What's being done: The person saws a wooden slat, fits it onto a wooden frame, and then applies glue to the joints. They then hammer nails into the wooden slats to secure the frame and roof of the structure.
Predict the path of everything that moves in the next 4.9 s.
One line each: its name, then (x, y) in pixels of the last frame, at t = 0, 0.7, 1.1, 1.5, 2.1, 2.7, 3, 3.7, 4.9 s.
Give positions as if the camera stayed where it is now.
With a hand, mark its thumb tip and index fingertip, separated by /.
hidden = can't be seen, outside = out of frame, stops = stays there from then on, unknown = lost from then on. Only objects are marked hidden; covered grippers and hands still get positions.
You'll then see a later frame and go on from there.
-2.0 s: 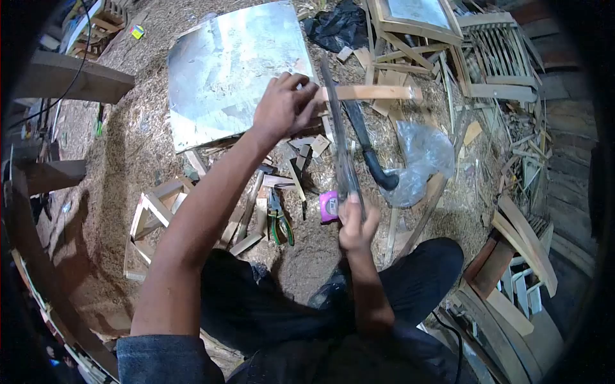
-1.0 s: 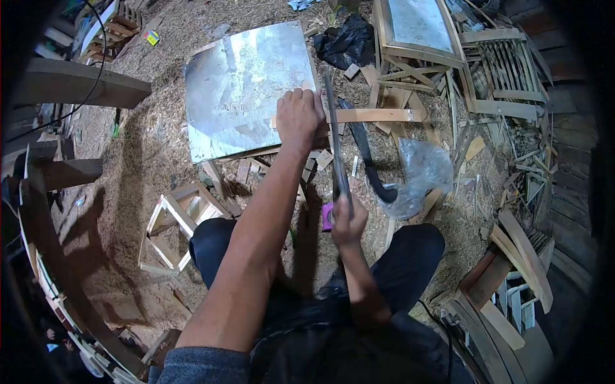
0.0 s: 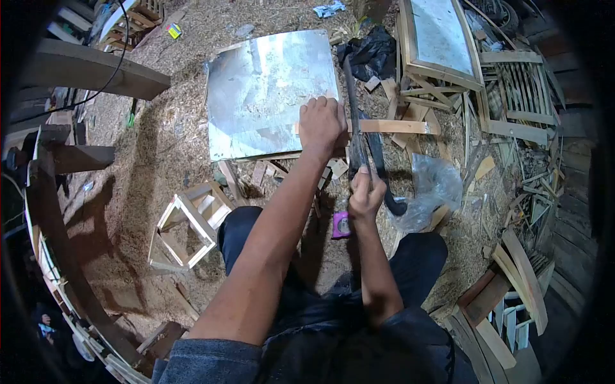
hand saw: (355, 127) (355, 165) (356, 160) (355, 145) (356, 155) (355, 132) (355, 135) (355, 127) (357, 167)
left hand: (340, 103)/(331, 109) (338, 96)/(329, 112) (338, 100)/(330, 112) (338, 96)/(331, 107) (341, 133)/(338, 117) stops
right hand: (362, 167)/(354, 184) (358, 202)/(347, 211) (356, 208)/(347, 218) (360, 190)/(353, 204) (362, 198)/(354, 210) (364, 175)/(356, 195) (360, 177)/(352, 191) (363, 172)/(353, 184) (361, 211)/(352, 223)

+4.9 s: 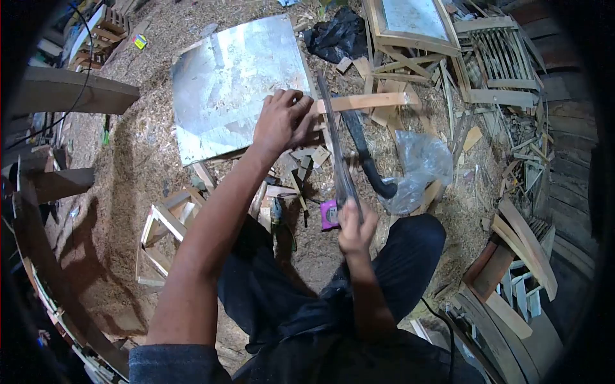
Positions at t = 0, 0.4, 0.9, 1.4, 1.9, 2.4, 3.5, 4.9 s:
hand saw: (335, 149) (332, 124) (331, 123) (328, 111) (329, 107) (336, 146) (411, 70) (161, 223)
long wooden slat: (354, 102) (350, 99) (360, 123) (353, 107) (348, 104) (346, 98) (301, 87) (173, 238)
small wooden box frame: (165, 235) (165, 235) (165, 235) (165, 235) (165, 235) (165, 235) (165, 235) (179, 235)
left hand: (309, 117)/(309, 102) (311, 113)/(309, 100) (313, 127)/(313, 110) (311, 101)/(307, 97) (311, 82)/(303, 90) (310, 79)/(300, 87) (227, 117)/(234, 127) (132, 242)/(148, 248)
right hand: (347, 196)/(339, 211) (350, 176)/(340, 189) (343, 169)/(335, 186) (338, 154)/(331, 170) (342, 158)/(335, 173) (351, 190)/(344, 204) (298, 195)/(339, 190) (182, 248)/(189, 232)

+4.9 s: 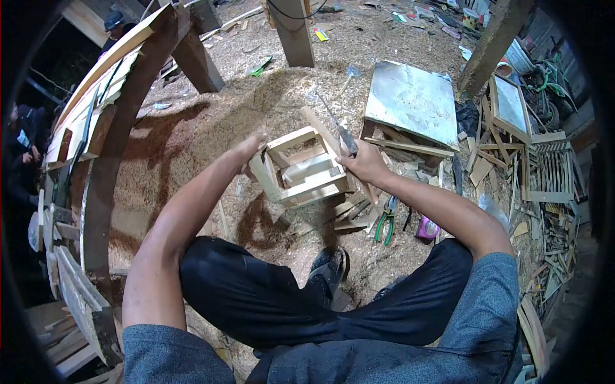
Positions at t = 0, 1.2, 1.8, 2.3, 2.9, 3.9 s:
hand saw: (339, 128) (395, 143) (396, 163) (393, 158) (395, 156) (390, 149)
long wooden slat: (334, 147) (389, 148) (385, 164) (385, 161) (387, 160) (383, 156)
small wooden box frame: (303, 168) (345, 164) (340, 177) (342, 175) (340, 171) (339, 169)
left hand: (266, 133)/(269, 153) (350, 143)/(336, 124) (342, 147)/(328, 139) (344, 147)/(329, 142) (344, 138)/(341, 126) (352, 121)/(354, 115)
right hand: (338, 158)/(350, 154) (392, 171)/(404, 163) (385, 183)/(399, 170) (389, 179)/(402, 167) (390, 177)/(406, 168) (385, 172)/(396, 156)

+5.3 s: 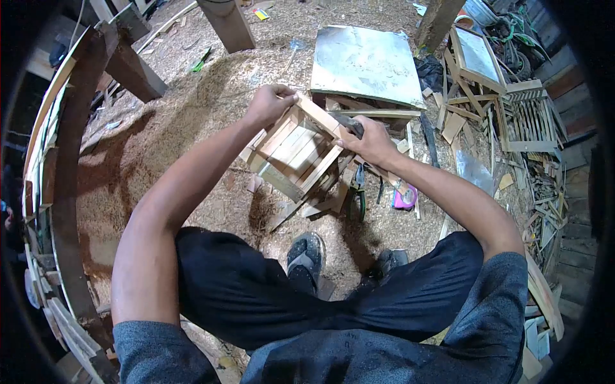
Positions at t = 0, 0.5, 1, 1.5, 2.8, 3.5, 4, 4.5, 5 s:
hand saw: (343, 120) (361, 111) (473, 43) (460, 86) (439, 114) (436, 120) (434, 99) (437, 110) (433, 104)
long wooden slat: (338, 132) (366, 129) (423, 112) (439, 97) (443, 103) stops
left hand: (297, 98)/(293, 97) (332, 125)/(339, 105) (394, 104)/(397, 91) (416, 97)/(413, 87) (420, 78)/(411, 85) stops
right hand: (338, 142)/(353, 131) (365, 140)/(377, 119) (484, 74)/(486, 78) (466, 105)/(458, 112) (449, 150)/(443, 159) (447, 156)/(439, 165) (442, 130)/(436, 142) (449, 145)/(441, 157) (442, 140)/(433, 147)

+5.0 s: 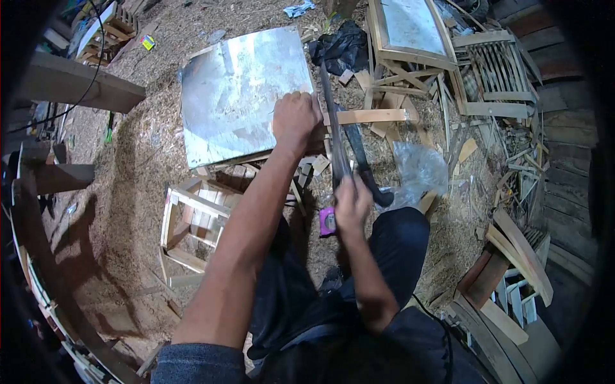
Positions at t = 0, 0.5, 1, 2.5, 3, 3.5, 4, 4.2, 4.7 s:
hand saw: (334, 130) (337, 140) (338, 134) (342, 151) (337, 129) (338, 132) (342, 151) (334, 114) (343, 154)
long wooden slat: (349, 117) (349, 117) (359, 135) (345, 114) (346, 114) (347, 114) (345, 113) (346, 113) (345, 118)
left hand: (315, 95)/(307, 106) (316, 97)/(307, 106) (319, 108)/(311, 112) (320, 103)/(313, 107) stops
right hand: (348, 183)/(339, 192) (353, 189)/(344, 199) (344, 173)/(338, 184) (358, 200)/(351, 218) (354, 177)/(349, 197) (356, 176)/(347, 186) (361, 198)/(350, 213) (350, 157)/(343, 174) (359, 203)/(350, 219)

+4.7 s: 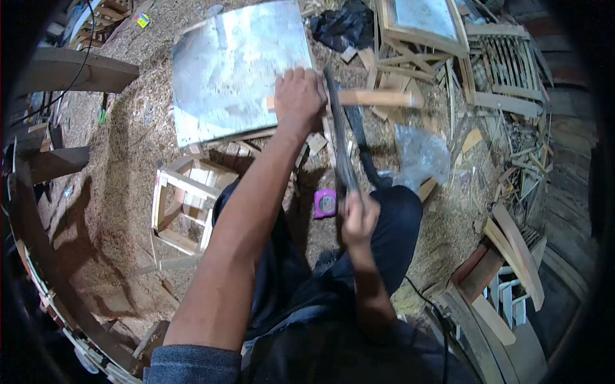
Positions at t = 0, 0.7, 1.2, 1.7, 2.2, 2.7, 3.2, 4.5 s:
hand saw: (340, 136) (335, 117) (339, 132) (332, 98) (353, 114) (336, 61) (299, 58) (283, 144)
long wooden slat: (344, 98) (343, 93) (341, 94) (339, 87) (361, 89) stops
short wooden slat piece: hidden hidden hidden hidden (274, 102) (305, 98) (271, 129) (257, 183)
left hand: (318, 77)/(310, 81) (318, 74)/(308, 80) (316, 75)/(309, 80) (316, 72)/(307, 80) (316, 72)/(308, 79) (300, 99)/(300, 87) (273, 149)/(252, 141) (269, 197)/(258, 184)
right hand: (354, 189)/(344, 206) (351, 162)/(344, 185) (353, 180)/(344, 202) (340, 135)/(337, 158) (342, 127)/(346, 136) (320, 92)/(333, 91) (288, 110)/(315, 108) (297, 178)/(310, 165)

